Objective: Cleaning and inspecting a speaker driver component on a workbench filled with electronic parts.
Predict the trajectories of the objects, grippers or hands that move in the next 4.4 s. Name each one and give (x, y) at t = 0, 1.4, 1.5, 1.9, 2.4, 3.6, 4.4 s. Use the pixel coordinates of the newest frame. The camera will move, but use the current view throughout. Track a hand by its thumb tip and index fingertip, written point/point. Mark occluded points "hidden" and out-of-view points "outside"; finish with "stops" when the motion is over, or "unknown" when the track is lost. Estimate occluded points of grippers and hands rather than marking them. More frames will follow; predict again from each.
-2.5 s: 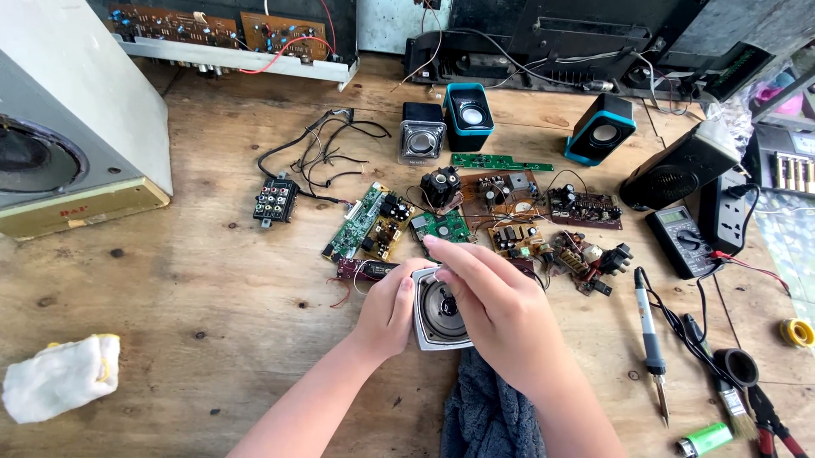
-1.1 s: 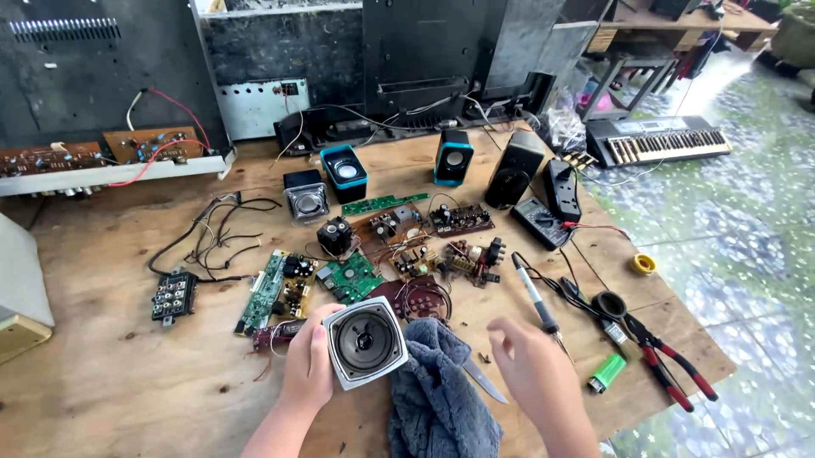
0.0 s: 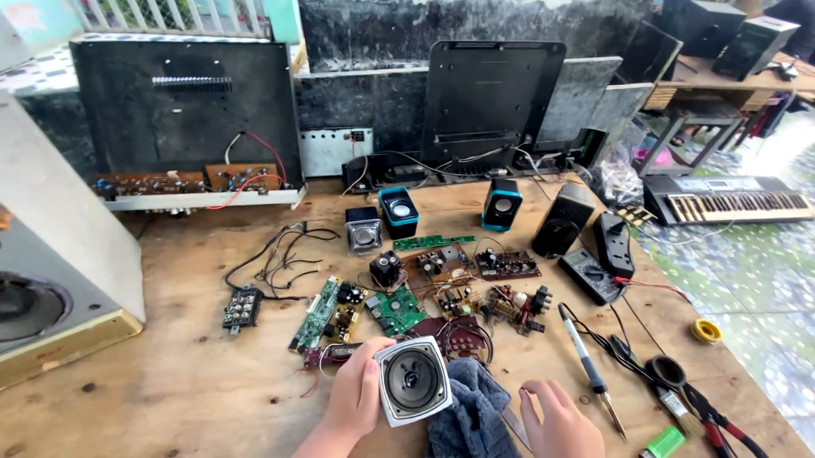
silver square speaker: (413, 379) (409, 373) (409, 373) (409, 370) (408, 375) (409, 373) (405, 364)
clear tester screwdriver: hidden (418, 413) (419, 413) (418, 411) (419, 414) (421, 421) (389, 335)
left hand: (374, 357)/(396, 342) (369, 353)/(394, 344) (368, 353)/(393, 345) (367, 352)/(391, 342) (367, 354)/(393, 347) (365, 351)/(393, 345) (363, 340)/(390, 331)
right hand: (524, 393)/(523, 397) (398, 412)/(402, 412) (398, 411)/(404, 413) (399, 406)/(402, 398) (398, 407)/(393, 403) (401, 413)/(392, 405) (388, 336)/(371, 313)

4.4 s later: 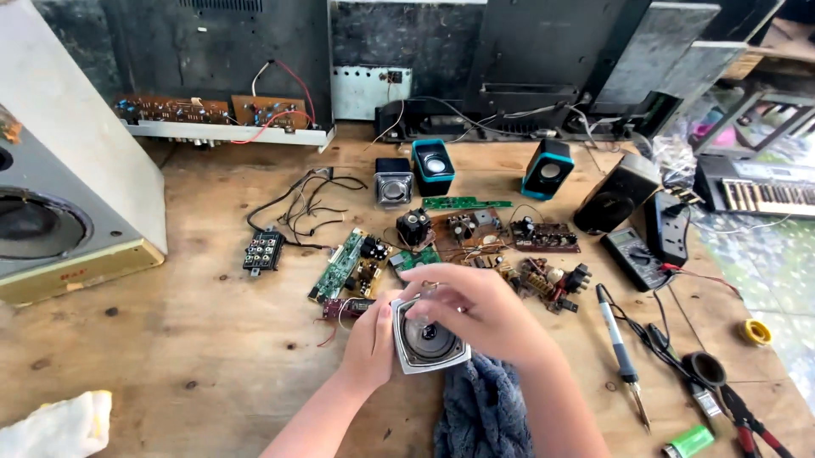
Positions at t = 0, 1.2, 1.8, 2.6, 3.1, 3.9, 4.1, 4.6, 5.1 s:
clear tester screwdriver: (422, 305) (413, 318) (410, 323) (408, 325) (407, 337) (408, 336) (407, 335) (411, 330) (414, 326)
right hand: (421, 306)/(404, 279) (401, 327)/(393, 314) (404, 319)/(390, 276) (413, 326)/(393, 309) (410, 334)/(390, 325) (429, 343)/(397, 306) (414, 332)/(393, 312) (410, 332)/(384, 308) (408, 332)/(406, 303)

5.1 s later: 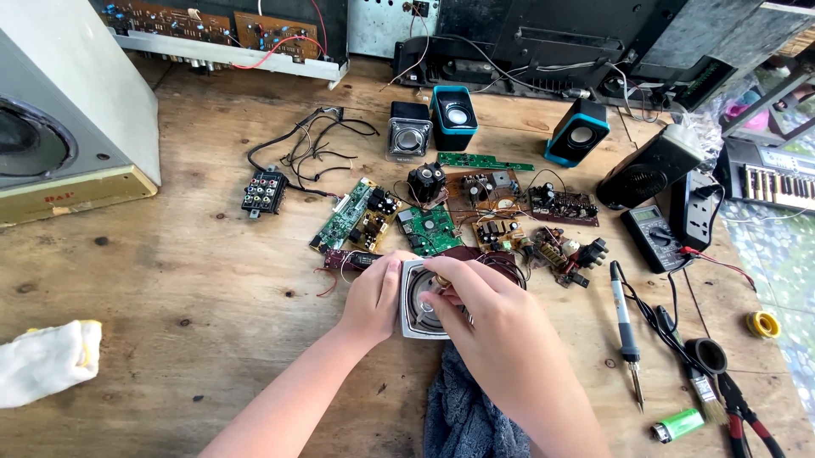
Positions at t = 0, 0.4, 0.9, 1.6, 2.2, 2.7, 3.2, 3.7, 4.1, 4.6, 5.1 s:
clear tester screwdriver: (434, 293) (437, 290) (442, 286) (676, 393) (623, 394) (601, 395) (493, 280) (491, 277) (512, 297) hidden hidden
small dark screw: hidden hidden hidden (556, 364) (556, 364) (556, 364) (556, 364) (556, 364) (556, 364) (556, 364) (510, 317)
left hand: (395, 261)/(420, 268) (395, 262)/(415, 272) (393, 260)/(414, 273) (393, 259)/(418, 268) (420, 285)/(424, 265) stops
right hand: (427, 299)/(428, 267) (435, 301)/(415, 264) (426, 296)/(442, 289) (721, 367)/(716, 360) (468, 331)/(474, 312) (533, 322)/(531, 324) (469, 278)/(462, 269) (461, 269)/(459, 263) (479, 262)/(476, 262) (557, 319)/(554, 313) (565, 350)/(561, 353)

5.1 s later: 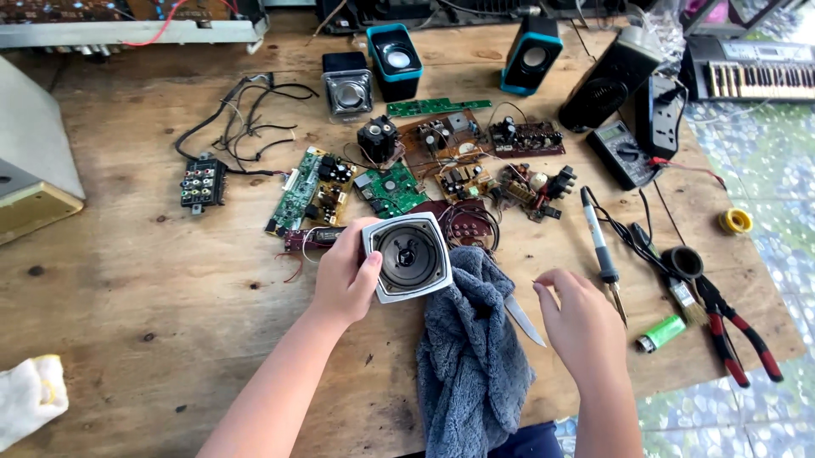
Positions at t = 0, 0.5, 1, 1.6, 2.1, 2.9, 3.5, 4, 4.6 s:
clear tester screwdriver: hidden hidden (442, 220) (458, 208) (476, 194) (458, 184) (449, 184) (437, 189) (439, 179)
small dark screw: (481, 267) (421, 225) (417, 230) (416, 224) hidden hidden hidden hidden hidden
right hand: (542, 287)/(540, 291) (435, 224)/(426, 228) (423, 228)/(421, 239) (422, 222)/(423, 231) (478, 192)/(454, 166) (460, 185)/(452, 175) (436, 183)/(446, 162) (433, 182)/(425, 132) (435, 183)/(442, 110)

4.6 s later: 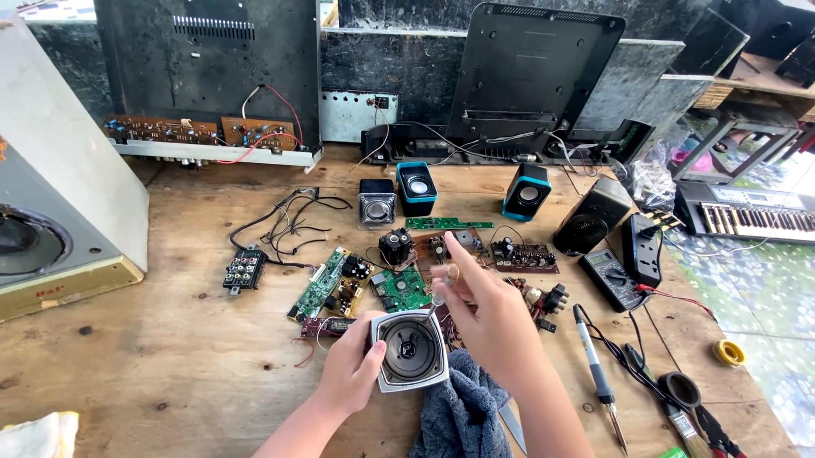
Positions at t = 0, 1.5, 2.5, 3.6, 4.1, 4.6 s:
clear tester screwdriver: (443, 288) (448, 299) hidden (463, 295) (464, 289) (446, 293)
right hand: (440, 291)/(448, 237) (430, 289)/(433, 262) (452, 308)/(420, 263) (445, 283)/(444, 241) (451, 288)/(446, 244) (448, 293)/(436, 254)

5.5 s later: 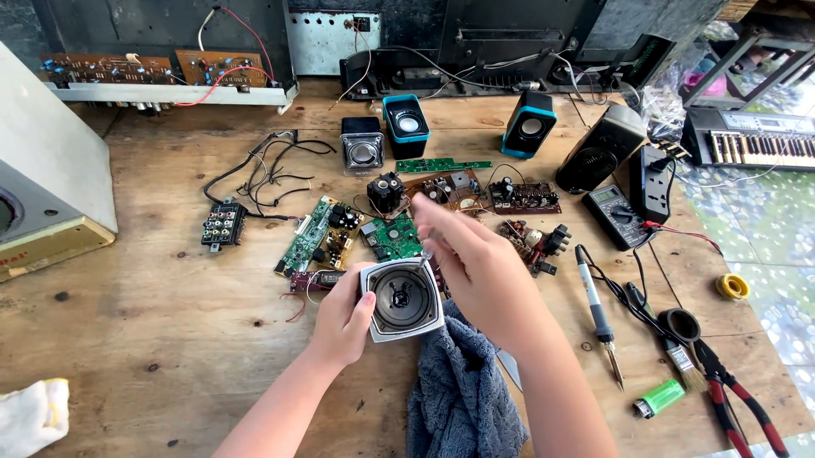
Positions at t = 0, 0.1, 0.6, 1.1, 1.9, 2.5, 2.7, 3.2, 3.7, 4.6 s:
silver square speaker: (401, 298) (401, 297) (400, 296) (401, 303) (409, 331) (397, 347) (388, 353) (427, 354) (423, 348) (434, 341)
blue-gray towel: (461, 388) (461, 388) (461, 388) (461, 388) (461, 395) (421, 395) (412, 386) (454, 400) (462, 373) (470, 388)
clear tester screwdriver: (427, 244) (429, 240) (427, 237) (502, 248) (529, 316) stops
left hand: (370, 292)/(386, 271) (370, 292)/(385, 270) (370, 291)/(384, 270) (363, 293)/(383, 282) (419, 376)/(389, 281) (422, 382)/(400, 302) (409, 377)/(401, 305) (434, 402)/(410, 313) (444, 401)/(421, 309) (445, 390)/(417, 303)
right hand: (430, 245)/(413, 198) (427, 243)/(419, 208) (410, 236)/(420, 205) (502, 274)/(477, 234) (485, 382)/(487, 351) (419, 308)/(429, 281) (407, 399)/(407, 365) (428, 425)/(421, 378) (438, 407)/(441, 370) (471, 394)/(467, 372)

